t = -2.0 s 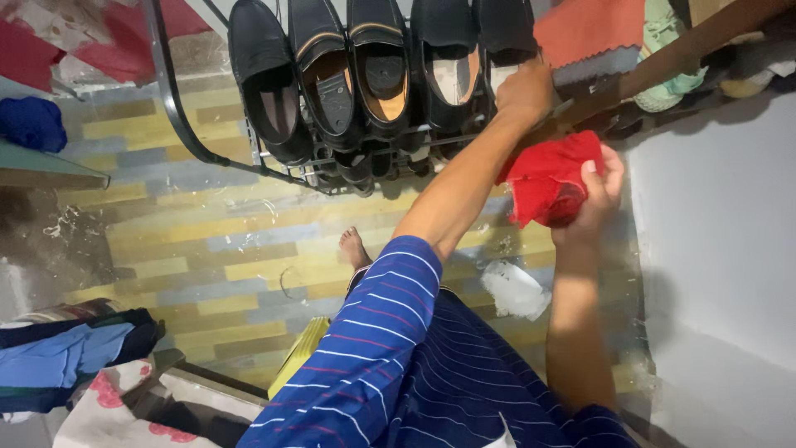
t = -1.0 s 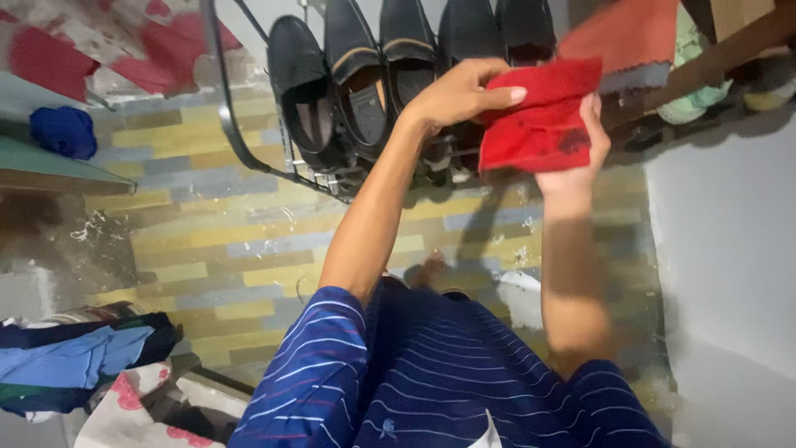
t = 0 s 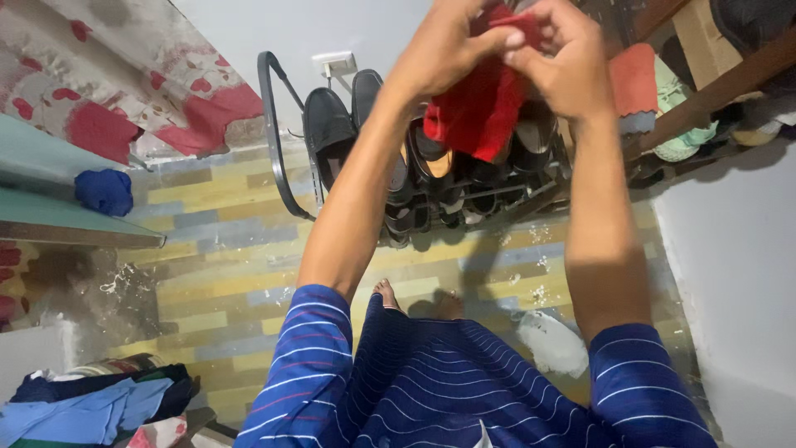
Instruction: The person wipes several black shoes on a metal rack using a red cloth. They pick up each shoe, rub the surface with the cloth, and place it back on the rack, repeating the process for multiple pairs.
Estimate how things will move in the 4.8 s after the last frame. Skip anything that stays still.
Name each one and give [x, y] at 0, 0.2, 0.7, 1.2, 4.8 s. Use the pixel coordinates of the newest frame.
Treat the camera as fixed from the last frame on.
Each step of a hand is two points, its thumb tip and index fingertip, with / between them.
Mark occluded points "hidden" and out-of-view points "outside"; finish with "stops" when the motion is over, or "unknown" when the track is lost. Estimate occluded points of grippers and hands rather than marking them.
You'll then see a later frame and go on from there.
red cloth: [483, 93] [507, 91] [523, 42] [485, 107] [603, 105]
left hand: [514, 40]/[511, 14] [470, 39]/[469, 18] outside/[331, 4] [475, 15]/[461, 24] [513, 145]/[506, 122]
right hand: [503, 59]/[518, 22] [541, 42]/[553, 37] outside [571, 29]/[569, 17] unknown

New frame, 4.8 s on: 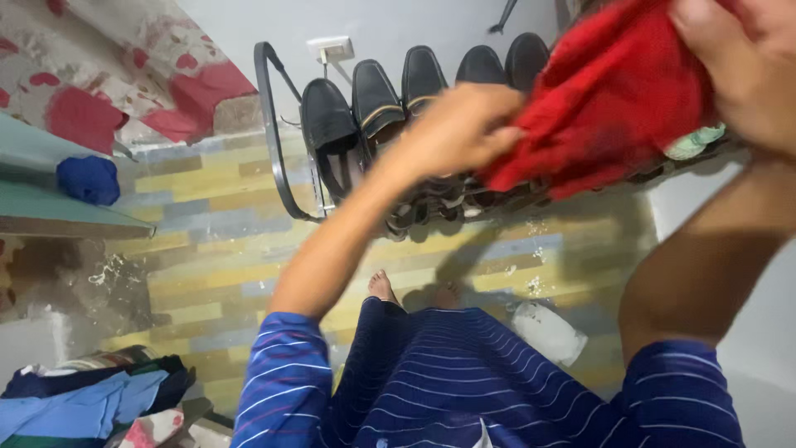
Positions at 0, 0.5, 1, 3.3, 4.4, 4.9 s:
red cloth: [609, 100] [526, 91] [503, 40] [515, 8] [525, 65] [517, 70]
left hand: [515, 141]/[509, 117] [461, 23]/[454, 36] unknown

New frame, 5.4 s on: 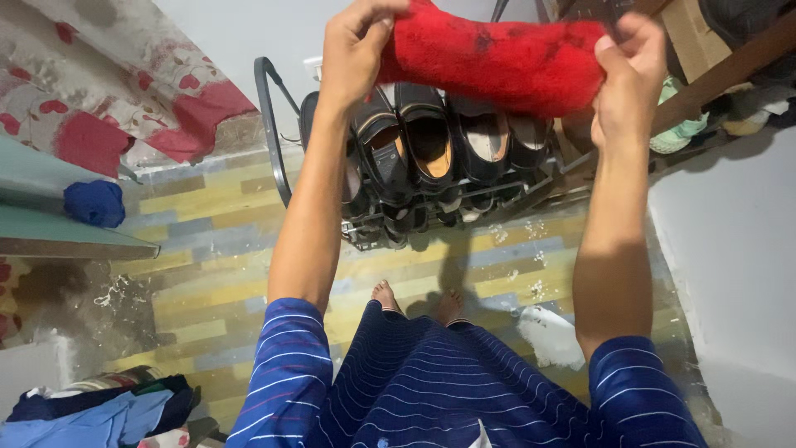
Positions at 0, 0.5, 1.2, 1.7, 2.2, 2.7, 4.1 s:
red cloth: [495, 60] [498, 45] [492, 84] [515, 130] [507, 108] [509, 103] [486, 83]
left hand: [387, 18]/[405, 6] [405, 7]/outside [444, 15]/[448, 34] [450, 85]/[470, 29] [463, 58]/[467, 64] [467, 59]/[463, 69] [344, 122]/[348, 145]
right hand: [609, 41]/[618, 28] [589, 77]/[590, 69] [498, 83]/[501, 62] [520, 90]/[518, 67] [544, 89]/[549, 83] [579, 89]/[571, 91] [516, 75]/[509, 55]

